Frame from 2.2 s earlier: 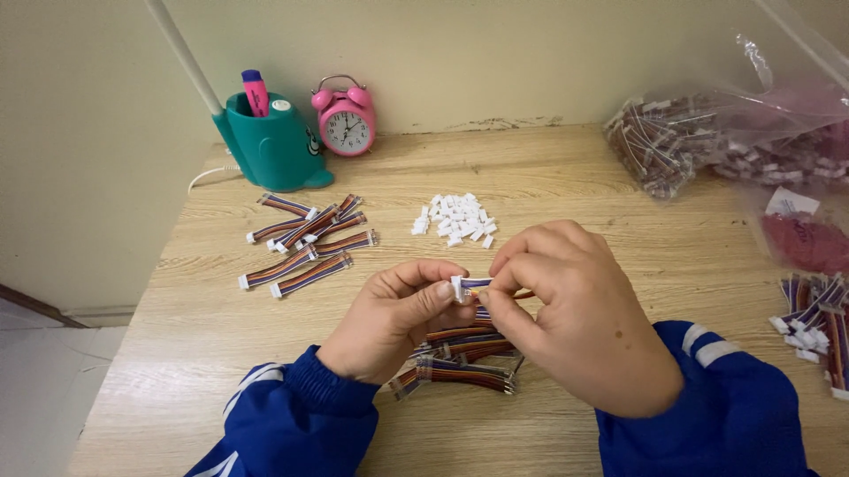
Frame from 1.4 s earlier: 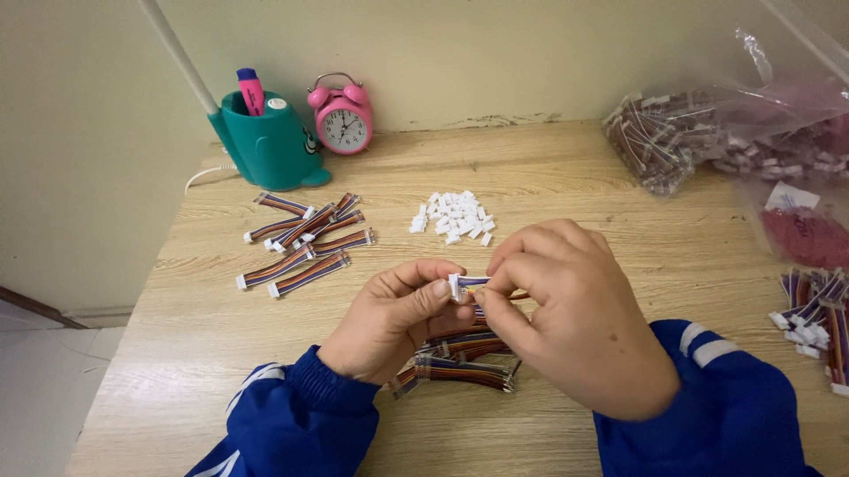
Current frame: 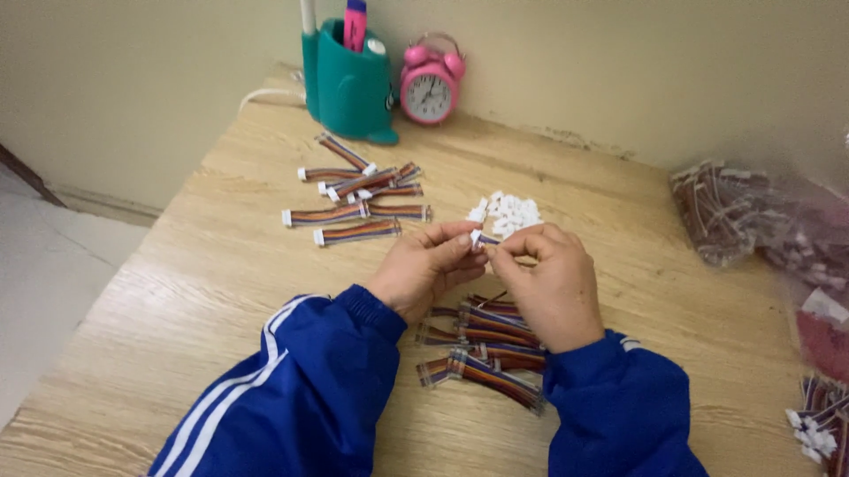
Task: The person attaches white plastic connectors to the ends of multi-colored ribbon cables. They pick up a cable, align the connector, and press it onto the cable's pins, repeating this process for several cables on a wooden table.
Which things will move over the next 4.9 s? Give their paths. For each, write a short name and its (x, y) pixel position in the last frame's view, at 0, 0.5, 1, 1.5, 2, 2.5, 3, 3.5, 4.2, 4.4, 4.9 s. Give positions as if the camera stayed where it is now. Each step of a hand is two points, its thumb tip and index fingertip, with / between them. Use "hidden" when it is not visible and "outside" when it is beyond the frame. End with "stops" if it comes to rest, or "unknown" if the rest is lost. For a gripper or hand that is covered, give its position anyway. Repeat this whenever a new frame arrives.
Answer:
multi-colored ribbon cable with white connector: (491, 242) (494, 247) (495, 252) (493, 249) (498, 242) (501, 247) (503, 246) (509, 240) (517, 230) (514, 232) (518, 237)
left hand: (471, 240)/(478, 229) (472, 245)/(480, 233) (471, 248)/(482, 237) (485, 249)/(482, 230) (493, 245)/(489, 220) (494, 249)/(487, 226) (492, 247)/(492, 227) (483, 237)/(496, 228) (479, 219)/(484, 225) (478, 217)/(481, 223) (491, 225)/(498, 232)
right hand: (495, 249)/(501, 262) (497, 257)/(501, 266) (498, 262)/(501, 268) (494, 262)/(493, 267) (500, 260)/(500, 262) (499, 262)/(501, 270) (507, 258)/(506, 264) (518, 248)/(512, 256) (535, 243)/(541, 225) (526, 245)/(541, 219) (516, 256)/(534, 221)

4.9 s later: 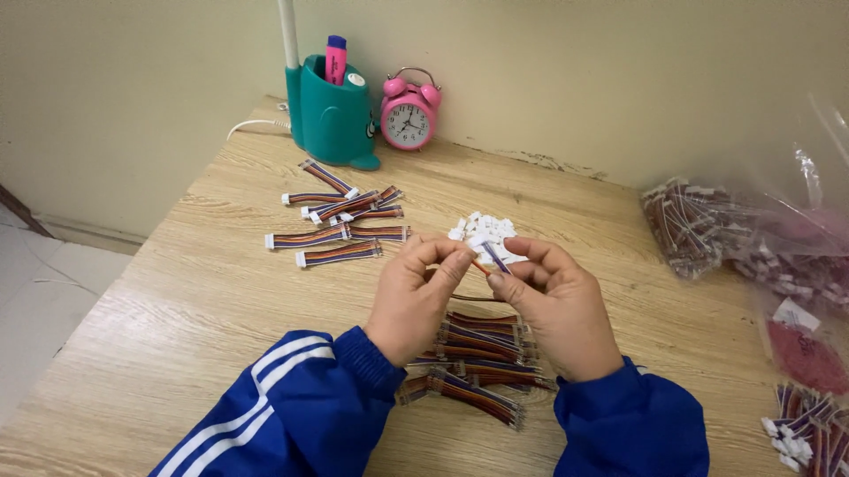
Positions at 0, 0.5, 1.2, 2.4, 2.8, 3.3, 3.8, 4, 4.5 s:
multi-colored ribbon cable with white connector: (492, 260) (486, 257) (486, 265) (484, 283) (439, 338) (409, 341) stops
left hand: (465, 249)/(473, 255) (469, 253)/(476, 255) (472, 255)/(482, 252) (449, 264)/(458, 255) (405, 330)/(418, 321) (378, 337)/(393, 328) stops
right hand: (491, 278)/(507, 244) (491, 271)/(491, 261) (488, 272)/(483, 275) (501, 311)/(493, 323) (446, 358)/(450, 369) (418, 351)/(425, 373) (415, 353)/(436, 383) (416, 354)/(433, 383) (417, 352)/(428, 378)

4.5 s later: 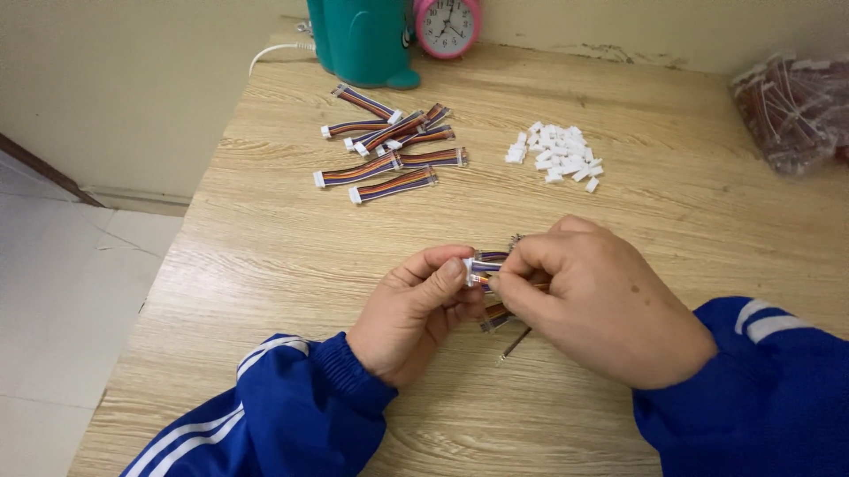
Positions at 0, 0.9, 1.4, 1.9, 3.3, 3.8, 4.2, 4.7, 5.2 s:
left hand: (459, 269)/(469, 255) (462, 273)/(472, 264) (465, 276)/(473, 267) (463, 275)/(472, 265) (474, 282)/(479, 270) (472, 278)/(475, 265) (481, 282)/(479, 275) stops
right hand: (506, 276)/(522, 301) (518, 284)/(533, 308) (519, 284)/(533, 308) (517, 284)/(537, 310) (507, 284)/(529, 308) (504, 282)/(506, 294) (505, 287)/(512, 299) (508, 289)/(513, 299) (498, 297)/(503, 301)

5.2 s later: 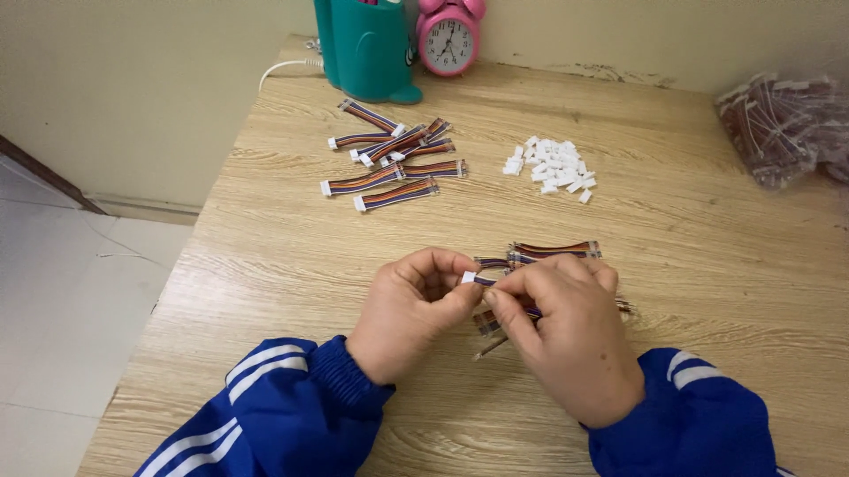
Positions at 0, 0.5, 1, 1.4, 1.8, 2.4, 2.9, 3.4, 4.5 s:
multi-colored ribbon cable with white connector: (490, 284) (506, 296) (512, 300) (512, 299) (512, 289) (513, 295) stops
left hand: (480, 285)/(476, 273) (488, 296)/(485, 286) (485, 295)/(502, 281) (482, 294)/(496, 277) (483, 285)/(489, 273) (488, 297)/(489, 284) stops
right hand: (494, 296)/(498, 300) (506, 316)/(492, 306) (503, 304)/(505, 318) (500, 304)/(505, 319) (499, 293)/(501, 302) (500, 297)/(508, 310) (498, 301)/(496, 311) (500, 299)/(500, 312) (503, 294)/(508, 306)

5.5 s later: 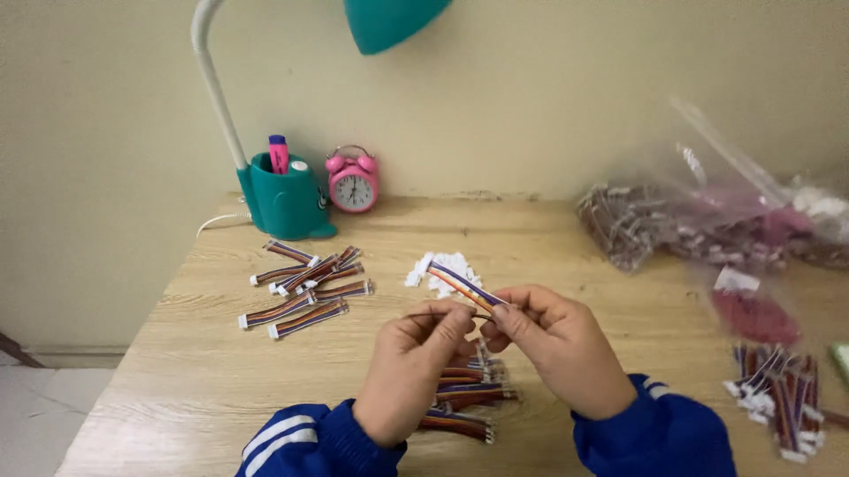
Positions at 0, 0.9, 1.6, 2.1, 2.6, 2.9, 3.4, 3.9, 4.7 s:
multi-colored ribbon cable with white connector: (468, 289) (467, 286) (473, 300) (486, 297) (487, 293) (477, 304) (500, 293) (483, 303) (498, 302)
left hand: (467, 315)/(472, 316) (492, 324)/(498, 321) (475, 312)/(473, 326) (449, 294)/(443, 313) (462, 299)/(464, 300) (483, 319)/(486, 326) (460, 300)/(459, 312) (479, 322)/(480, 323) (466, 305)/(470, 309)
right hand: (499, 313)/(486, 303) (510, 312)/(502, 295) (505, 333)/(507, 289) (526, 332)/(532, 296) (521, 324)/(529, 292) (509, 333)/(516, 303) (536, 322)/(543, 289) (501, 332)/(487, 315) (508, 317)/(504, 324)

